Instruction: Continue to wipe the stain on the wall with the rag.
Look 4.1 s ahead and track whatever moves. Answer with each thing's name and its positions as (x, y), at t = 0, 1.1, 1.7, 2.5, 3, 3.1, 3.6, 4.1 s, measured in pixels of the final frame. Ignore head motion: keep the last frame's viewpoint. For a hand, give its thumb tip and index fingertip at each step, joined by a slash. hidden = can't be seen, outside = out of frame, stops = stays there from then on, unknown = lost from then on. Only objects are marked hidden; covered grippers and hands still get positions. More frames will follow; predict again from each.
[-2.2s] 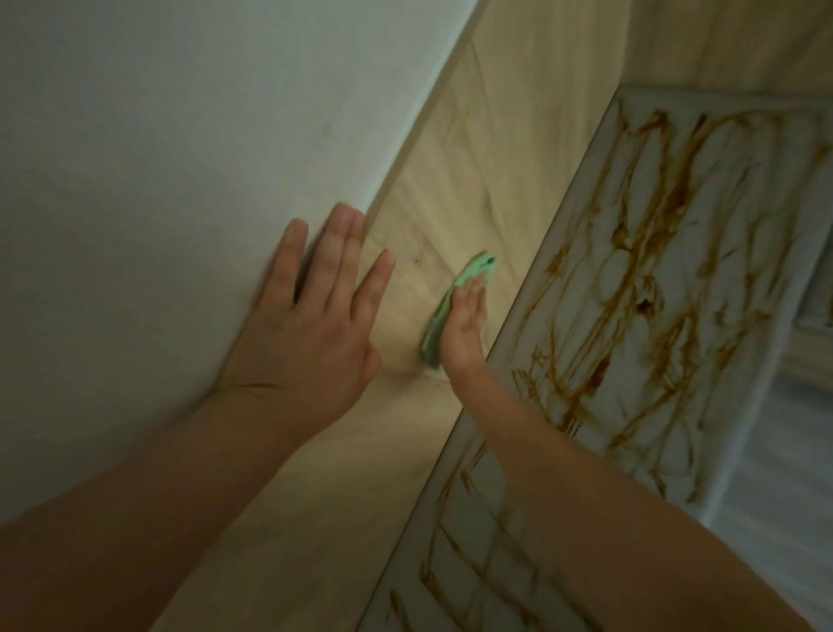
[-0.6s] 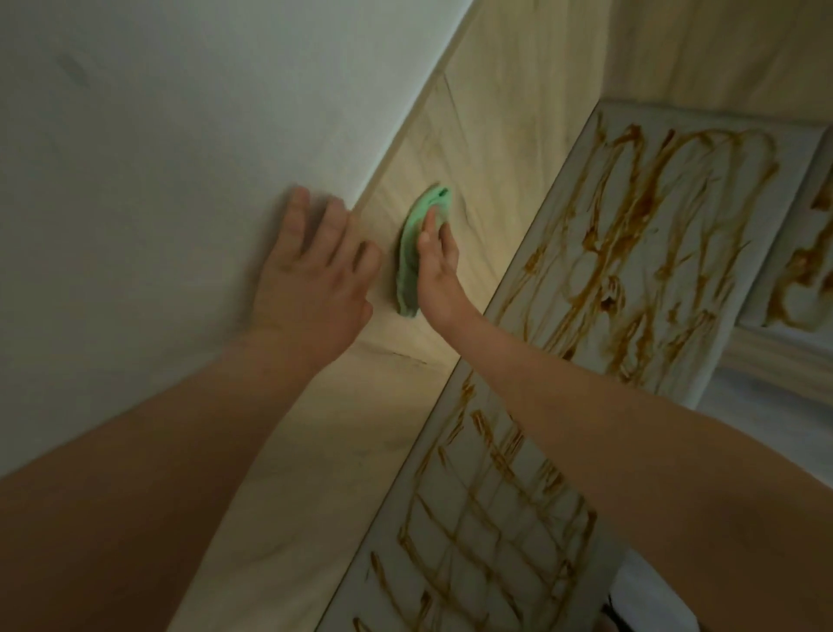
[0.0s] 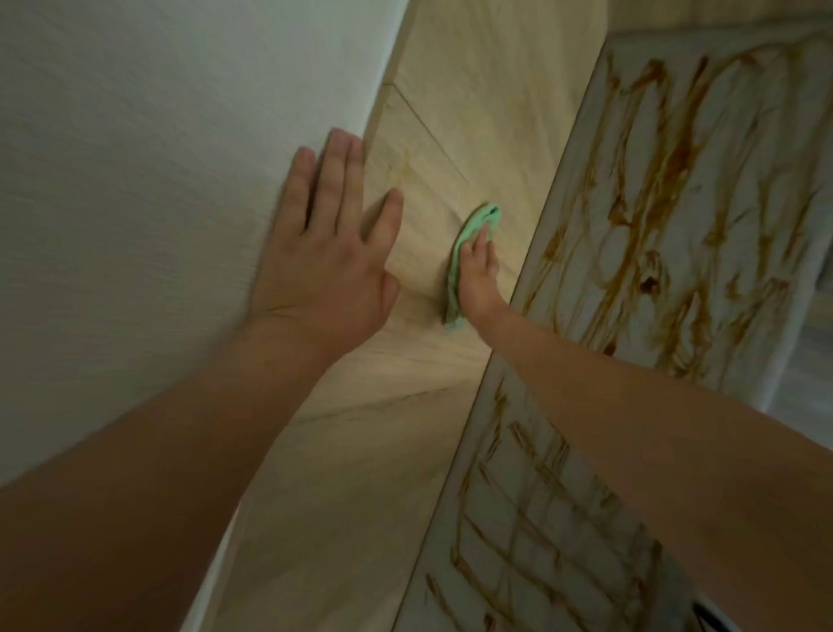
green rag: (467, 254) (479, 353) (476, 261) (483, 162) (438, 100) outside (422, 139) (501, 55)
left hand: (393, 257)/(396, 175) (395, 264)/(399, 180) (395, 269)/(400, 182) (395, 270)/(401, 183) (390, 268)/(395, 178) (392, 267)/(392, 175) (384, 259)/(377, 171) (387, 263)/(379, 175)
right hand: (466, 239)/(484, 223) (493, 305)/(475, 322) (462, 269)/(484, 244) (466, 173)/(490, 151) (407, 125)/(431, 70) (418, 24)/outside (400, 189)/(405, 118) (502, 37)/(518, 32)

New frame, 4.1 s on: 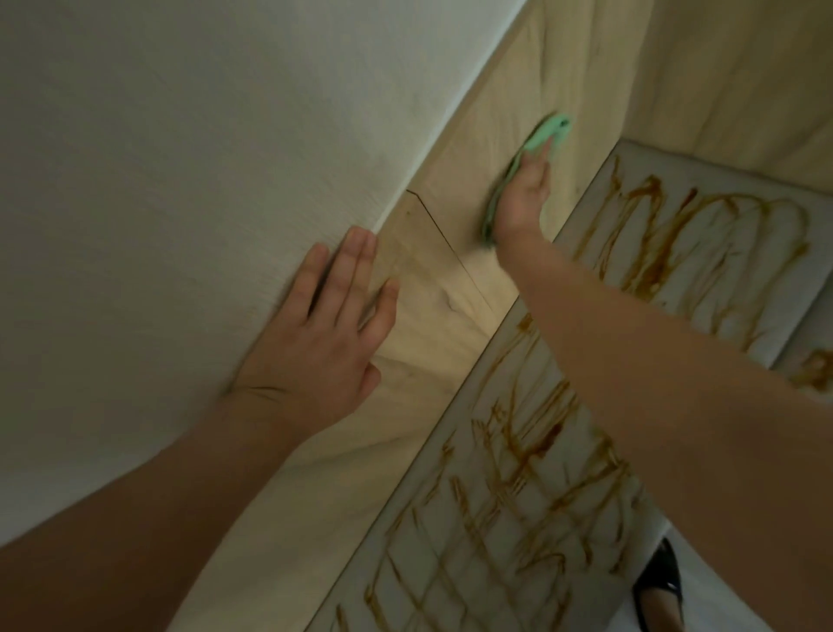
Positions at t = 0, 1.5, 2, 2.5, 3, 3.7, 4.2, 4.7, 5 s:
green rag: (523, 163) (528, 378) (640, 351) outside outside outside hidden outside hidden
left hand: (374, 348)/(386, 267) (483, 288)/(490, 327) (588, 248)/(586, 273) (747, 98)/(829, 85) (677, 29)/(731, 63) unknown
right hand: (527, 153)/(543, 145) (519, 315)/(489, 329) (617, 287)/(542, 265) outside/(832, 81) outside outside unknown

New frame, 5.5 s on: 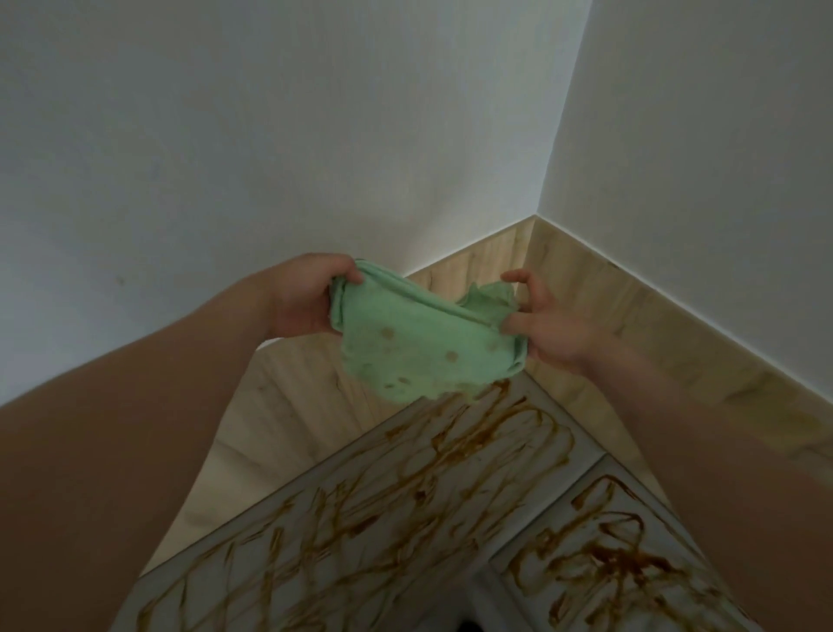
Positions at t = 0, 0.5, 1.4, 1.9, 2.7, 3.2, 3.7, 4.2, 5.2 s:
green rag: (427, 336) (423, 346) (455, 307) (442, 318) (438, 351) (338, 347) (363, 342) (431, 345) (403, 359)
left hand: (361, 284)/(376, 286) (353, 317)/(349, 291) (397, 261)/(403, 263) (431, 285)/(434, 277) (358, 289)/(361, 294) (337, 281)/(346, 272) (366, 295)/(370, 291) (410, 309)/(430, 271) (408, 307)/(429, 272)
right hand: (498, 328)/(496, 283) (503, 304)/(475, 285) (506, 269)/(523, 287) (512, 224)/(459, 268) (458, 337)/(437, 335) (306, 344)/(337, 338) (345, 339)/(357, 337) (420, 351)/(425, 352) (394, 359)/(403, 367)

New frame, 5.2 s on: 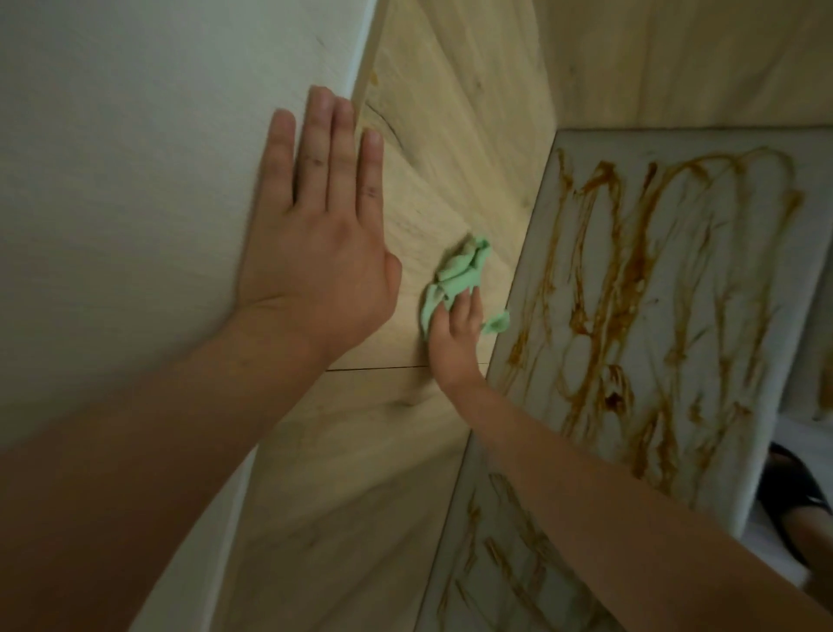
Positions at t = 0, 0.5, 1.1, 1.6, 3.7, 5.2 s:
green rag: (458, 283) (492, 169) (415, 42) (458, 40) (521, 180) (509, 273)
left hand: (394, 225)/(363, 105) (396, 230)/(381, 109) (393, 226)/(376, 89) (397, 222)/(359, 95) (435, 71)/outside (432, 71)/outside
right hand: (447, 299)/(467, 291) (480, 165)/(503, 152) (398, 107)/(384, 24) (447, 50)/(470, 25) (529, 165)/(527, 181) (511, 270)/(509, 279)

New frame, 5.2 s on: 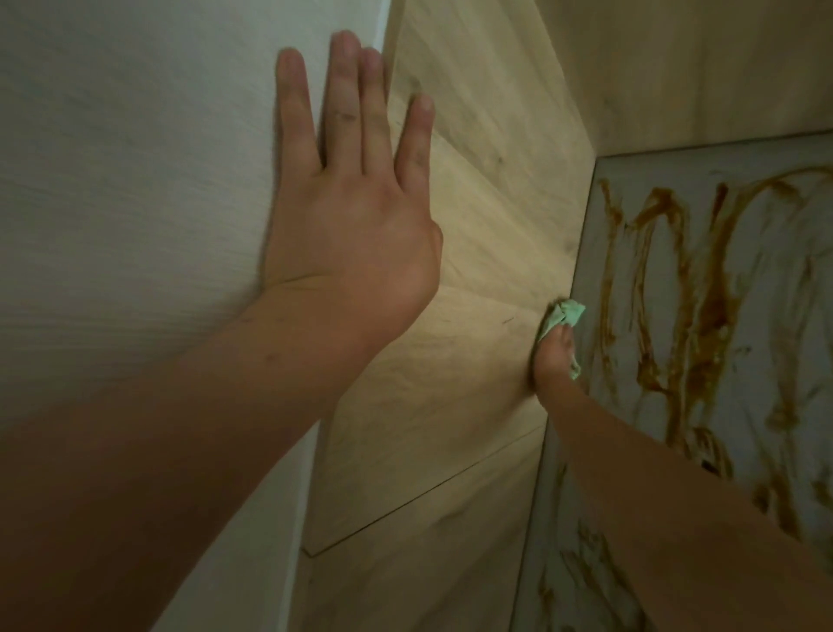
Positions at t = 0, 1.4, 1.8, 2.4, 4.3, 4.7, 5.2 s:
green rag: (558, 330) (534, 23) (530, 43) (525, 38) (565, 263) (519, 133) outside
left hand: (439, 194)/(428, 69) (430, 171)/(421, 42) unknown
right hand: (560, 328)/(558, 333) (531, 44)/(541, 38) (523, 53)/(527, 74) (521, 52)/(534, 44) (562, 188)/(541, 219) (532, 76)/(522, 97) outside

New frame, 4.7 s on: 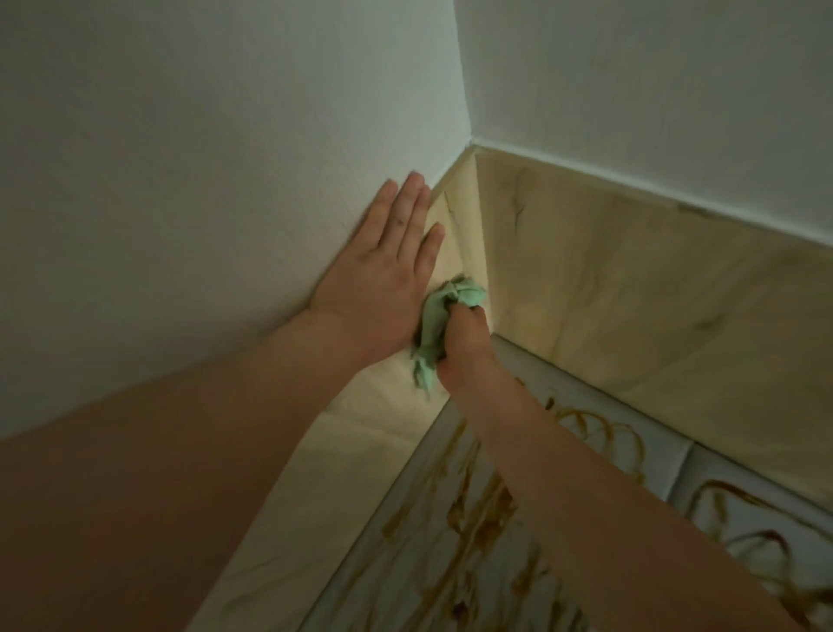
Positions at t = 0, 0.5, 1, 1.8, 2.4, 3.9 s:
green rag: (440, 321) (519, 387) outside (506, 296) (613, 214) (542, 255)
left hand: (438, 280)/(445, 215) (425, 370)/(441, 375) (459, 559)/(727, 550) (447, 272)/(496, 245) (624, 208)/(578, 222) (552, 254)/(528, 240)
right hand: (461, 296)/(453, 296) (561, 330)/(498, 337) unknown

